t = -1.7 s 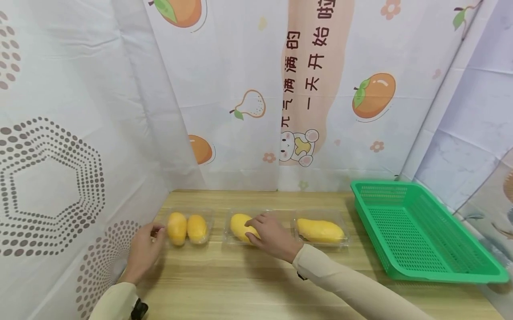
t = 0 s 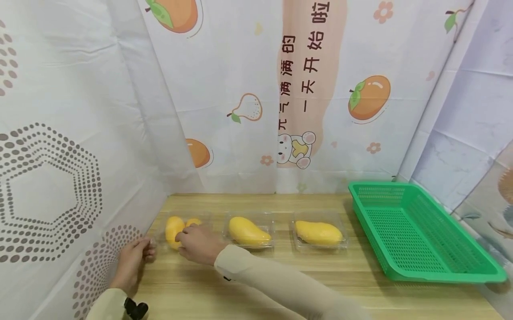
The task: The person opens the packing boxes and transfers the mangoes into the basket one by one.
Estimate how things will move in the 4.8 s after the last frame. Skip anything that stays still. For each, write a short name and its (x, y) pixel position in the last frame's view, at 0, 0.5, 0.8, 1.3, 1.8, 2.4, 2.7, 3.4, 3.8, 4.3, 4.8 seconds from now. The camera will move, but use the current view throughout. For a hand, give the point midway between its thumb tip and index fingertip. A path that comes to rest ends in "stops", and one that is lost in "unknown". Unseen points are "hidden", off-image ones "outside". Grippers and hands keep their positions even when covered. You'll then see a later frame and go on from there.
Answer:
right hand: (173, 248) (162, 253) (161, 255) (153, 254) (149, 253) (142, 257) (144, 256) (146, 252) (147, 254) (172, 245) (178, 245)

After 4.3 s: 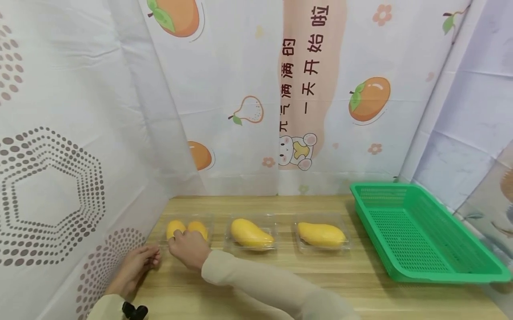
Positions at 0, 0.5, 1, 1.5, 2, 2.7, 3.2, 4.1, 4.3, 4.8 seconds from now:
right hand: (174, 248) (181, 247) (183, 244) (189, 244) (186, 231) (191, 204) (201, 195) (212, 212) (211, 214) (209, 220)

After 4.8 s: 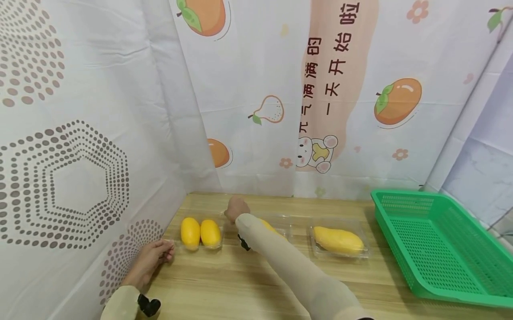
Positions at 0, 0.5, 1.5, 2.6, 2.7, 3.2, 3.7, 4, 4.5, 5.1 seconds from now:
yellow mango: (210, 233) (210, 233) (207, 235) (203, 225) (203, 225) (204, 224) (202, 224) (202, 220) (207, 219) (222, 215)
right hand: (225, 217) (219, 217) (204, 241) (199, 236) (199, 234) (203, 229) (202, 227) (200, 222) (205, 219) (220, 216)

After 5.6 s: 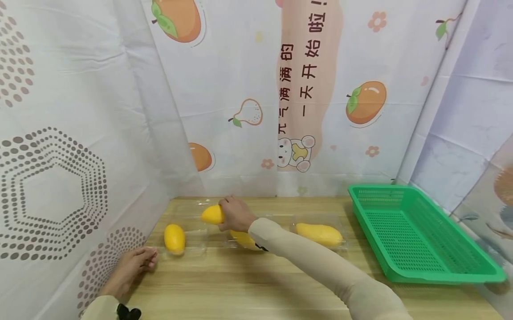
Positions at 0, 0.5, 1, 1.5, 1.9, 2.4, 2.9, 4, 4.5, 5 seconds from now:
yellow mango: (216, 214) (226, 211) (233, 210) (246, 206) (258, 203) (273, 202) (283, 201) (312, 197) (325, 195) (337, 193)
right hand: (216, 219) (226, 214) (233, 213) (247, 209) (258, 206) (273, 206) (283, 206) (312, 202) (325, 201) (338, 200)

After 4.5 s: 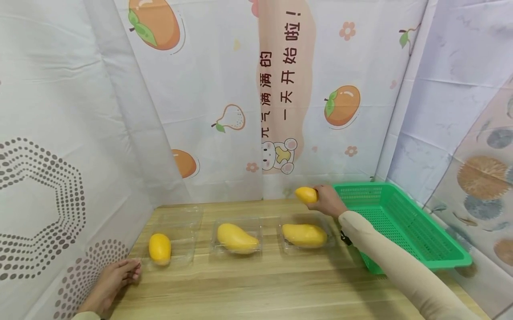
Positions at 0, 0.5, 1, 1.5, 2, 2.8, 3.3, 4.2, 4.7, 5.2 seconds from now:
yellow mango: (309, 195) (319, 192) (331, 192) (345, 192) (356, 200) (361, 214) stops
right hand: (309, 201) (321, 199) (333, 199) (348, 200) (358, 206) (363, 219) (364, 218) (331, 191) (306, 192) (281, 196)

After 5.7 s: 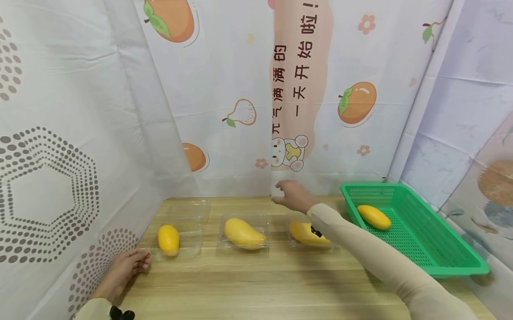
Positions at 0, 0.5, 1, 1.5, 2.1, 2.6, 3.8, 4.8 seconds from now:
right hand: (272, 196) (257, 199) (238, 203) (222, 211) (200, 225) (187, 233) (169, 250) (172, 248)

